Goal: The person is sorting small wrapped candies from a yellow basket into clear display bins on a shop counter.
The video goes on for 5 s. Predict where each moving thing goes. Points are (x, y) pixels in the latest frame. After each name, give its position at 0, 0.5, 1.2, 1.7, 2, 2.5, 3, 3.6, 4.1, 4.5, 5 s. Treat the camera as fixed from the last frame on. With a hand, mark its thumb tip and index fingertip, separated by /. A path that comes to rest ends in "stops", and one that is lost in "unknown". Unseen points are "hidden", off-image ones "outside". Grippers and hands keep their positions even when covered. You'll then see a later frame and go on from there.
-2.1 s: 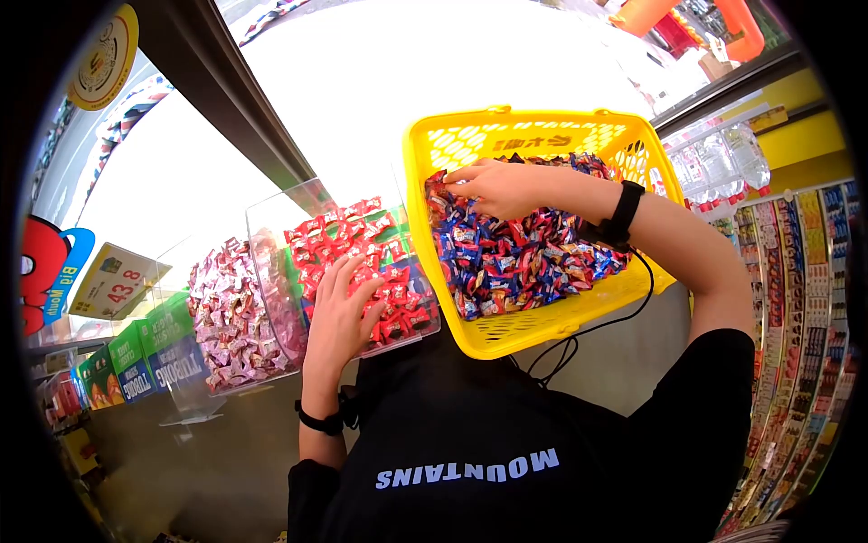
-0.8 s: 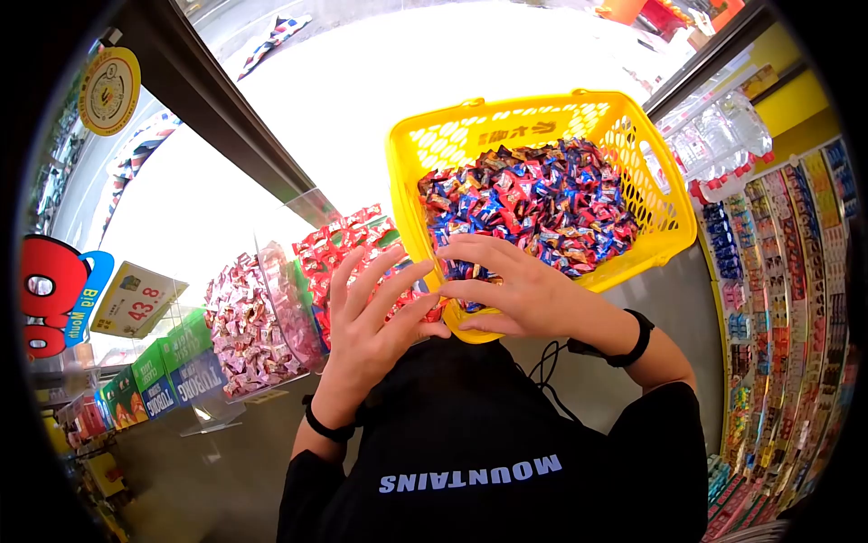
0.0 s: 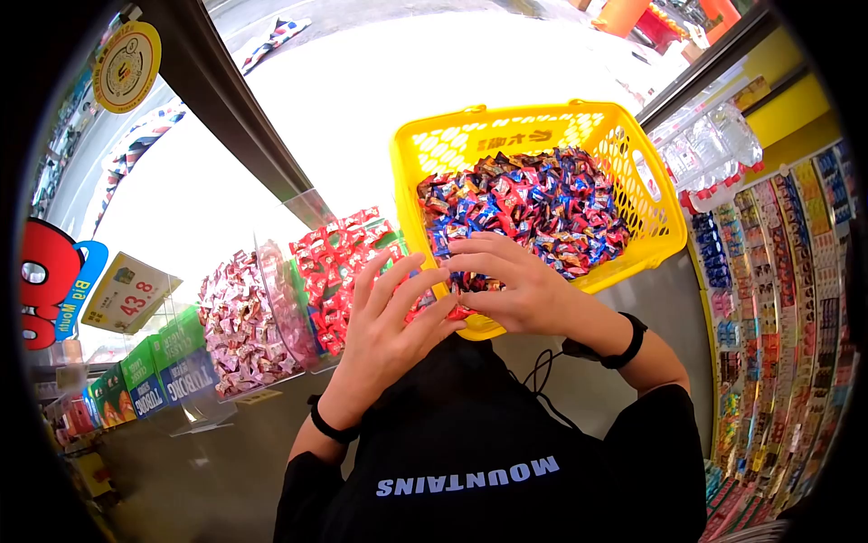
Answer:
red wrapped candy: (457, 311) (377, 319) hidden hidden hidden hidden hidden hidden hidden hidden hidden
red wrapped candy: hidden hidden hidden (421, 216) (425, 293) (450, 325) (442, 323) (368, 252) hidden hidden hidden
left hand: (451, 320)/(449, 299) (379, 321)/(367, 312) (345, 324)/(337, 316) (366, 304)/(356, 278) (431, 319)/(414, 275) (440, 327)/(436, 311) (433, 330)/(431, 314) (368, 261)/(358, 251) (382, 266)/(377, 252) (381, 249)/(377, 218) (421, 270)/(423, 218)
right hand: (469, 309)/(468, 300) (492, 251)/(465, 226) (443, 228)/(427, 211) (472, 248)/(430, 212) (488, 329)/(433, 292) (456, 331)/(442, 299) (462, 321)/(457, 311) (471, 285)/(461, 267) (470, 282)/(463, 258) (476, 278)/(471, 250) (575, 235)/(579, 208)

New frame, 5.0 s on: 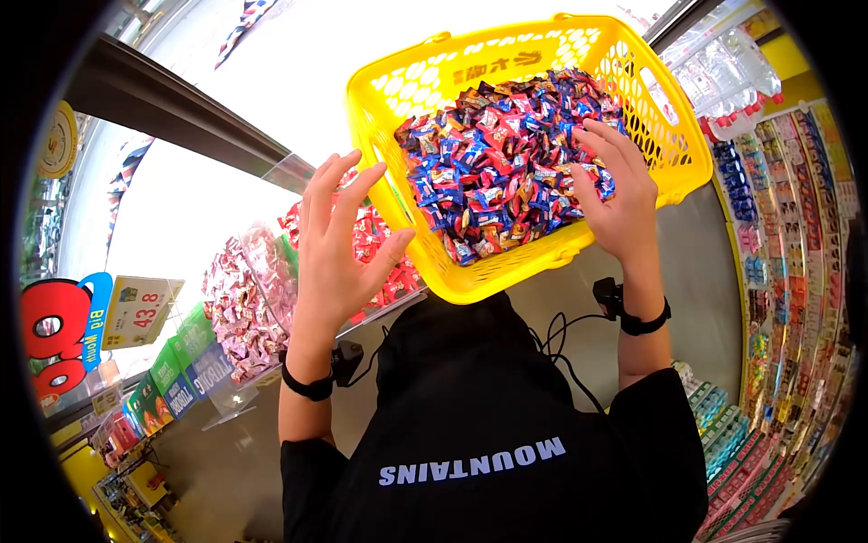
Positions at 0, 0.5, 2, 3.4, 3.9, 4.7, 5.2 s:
red wrapped candy: hidden hidden hidden (498, 162) (510, 163) (548, 193) (549, 200)
left hand: (391, 231)/(380, 173) (465, 205)/(473, 150) (469, 209)/(469, 162) (474, 209)/(468, 166) (471, 208)/(466, 166) (490, 223)/(496, 196) (493, 218)/(495, 202)
right hand: (576, 168)/(577, 135) (570, 177)/(570, 156) (498, 147)/(481, 120) (513, 160)/(483, 136) (524, 187)/(516, 170) (515, 227)/(523, 204) (515, 228)/(514, 200)

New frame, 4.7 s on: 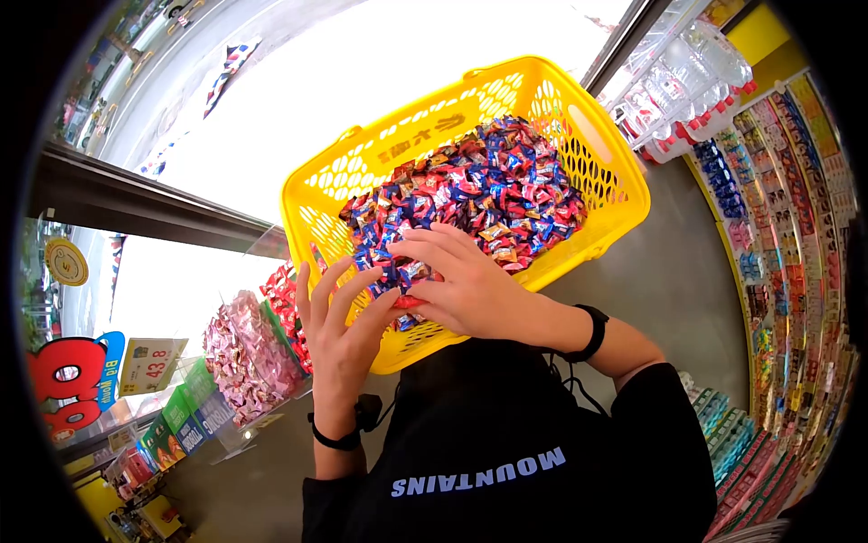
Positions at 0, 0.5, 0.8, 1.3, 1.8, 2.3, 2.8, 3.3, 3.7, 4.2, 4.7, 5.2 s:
red wrapped candy: (408, 301) (419, 300) (415, 297) (394, 307) (358, 337) hidden hidden hidden hidden hidden hidden hidden
red wrapped candy: hidden hidden hidden hidden hidden hidden hidden hidden hidden hidden (542, 159) (575, 230)
left hand: (395, 310)/(391, 292) (399, 304)/(394, 294) (405, 308)/(397, 294) (407, 313)/(392, 290) (401, 313)/(386, 304) (290, 334)/(277, 325) (285, 345)/(265, 328) (309, 330)/(293, 303) (450, 214)/(457, 165) (530, 152)/(531, 146) (540, 162)/(537, 156) (582, 238)/(566, 231)
right hand: (414, 312)/(417, 293) (414, 313)/(408, 291) (416, 310)/(414, 292) (419, 306)/(416, 293) (423, 305)/(423, 295) (420, 288)/(412, 274) (420, 277)/(413, 261) (418, 293)/(399, 270) (588, 210)/(581, 191) (595, 195)/(591, 173) (595, 192)/(593, 169) (595, 226)/(584, 210)

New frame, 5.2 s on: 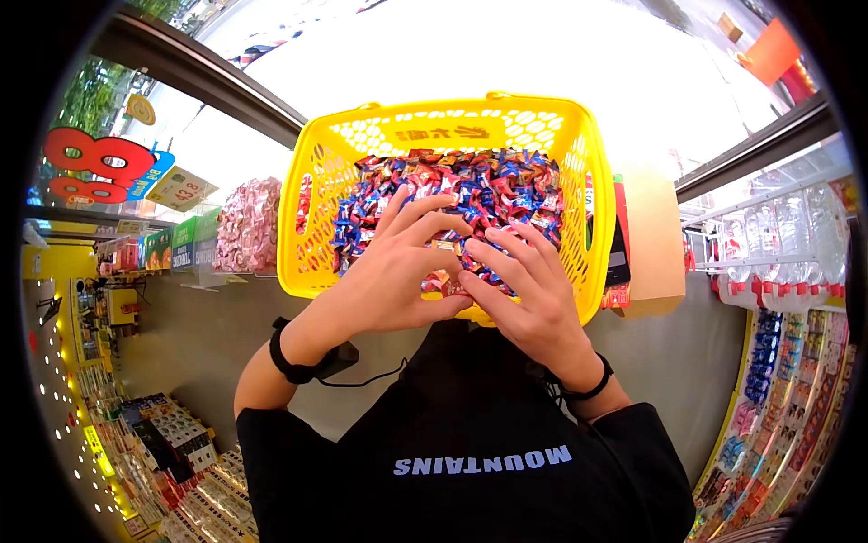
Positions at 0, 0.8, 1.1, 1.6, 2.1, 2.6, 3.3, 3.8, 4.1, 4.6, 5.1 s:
red wrapped candy: (454, 285) (278, 286) (273, 271) (286, 200) hidden hidden hidden hidden hidden hidden hidden
left hand: (462, 297)/(450, 281) (283, 294)/(278, 279) (277, 281)/(274, 265) (289, 208)/(283, 200) (298, 208)/(286, 188) (303, 236)/(299, 202) (315, 236)/(316, 196) (315, 236)/(314, 195) unknown
right hand: (480, 296)/(469, 273) (292, 287)/(278, 277) (283, 276)/(268, 264) (320, 252)/(308, 238) (337, 254)/(324, 242) (383, 225)/(378, 193) (390, 197)/(420, 155) (395, 197)/(421, 155) (394, 204)/(409, 159) stops

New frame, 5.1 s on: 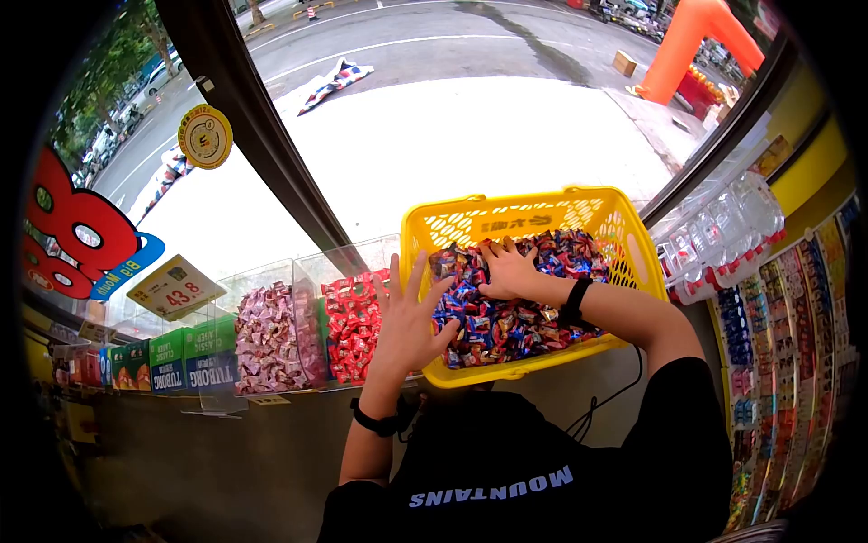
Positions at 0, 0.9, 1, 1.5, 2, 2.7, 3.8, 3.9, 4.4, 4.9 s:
red wrapped candy: hidden (484, 289) (481, 289) (476, 341) (497, 345) (499, 343) hidden hidden hidden hidden
right hand: (480, 289)/(483, 244) (509, 336)/(484, 284) (507, 345)/(478, 287) (500, 358)/(485, 332) (511, 348)/(509, 333) (507, 349)/(506, 331) (513, 318)/(516, 305) (514, 318)/(517, 306) (513, 318)/(516, 307) (503, 327)/(506, 313)

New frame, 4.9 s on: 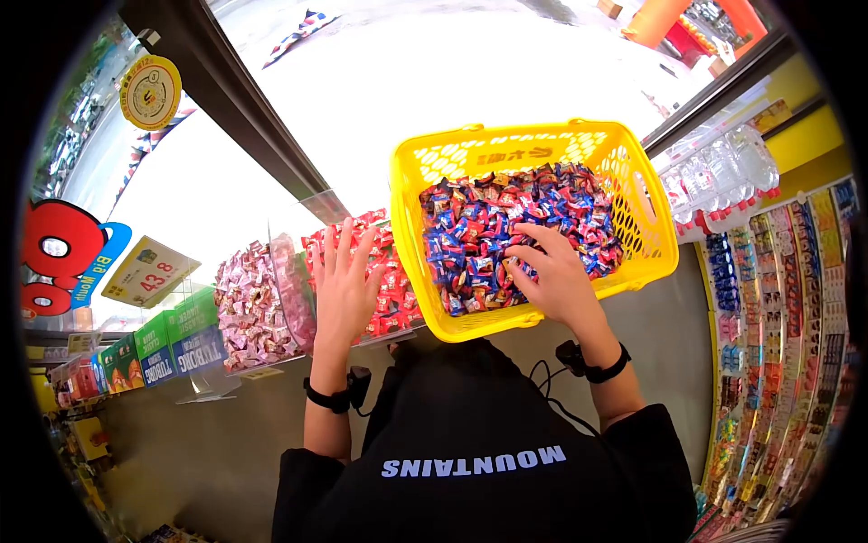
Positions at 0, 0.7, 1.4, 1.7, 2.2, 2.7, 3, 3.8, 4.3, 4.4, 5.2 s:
red wrapped candy: hidden hidden (453, 277) (454, 311) (447, 306) (456, 318) (467, 312) (463, 300) (366, 283) (358, 291) hidden
left hand: (380, 266)/(369, 228) (414, 280)/(415, 243) (428, 294)/(428, 256) (450, 326)/(447, 295) (440, 316)/(441, 296) (444, 319)/(452, 303) (457, 318)/(460, 301) (455, 308)/(453, 292) (369, 291)/(362, 286) (360, 299)/(354, 295) (401, 295)/(390, 261)
right hand: (512, 270)/(514, 254) (471, 254)/(470, 238) (477, 274)/(465, 264) (477, 317)/(469, 311) (474, 317)/(467, 305) (469, 319)/(470, 306) (474, 313)/(479, 303) (480, 301)/(481, 290) (484, 288)/(479, 272) (485, 285)/(478, 272) (482, 293)/(473, 273)

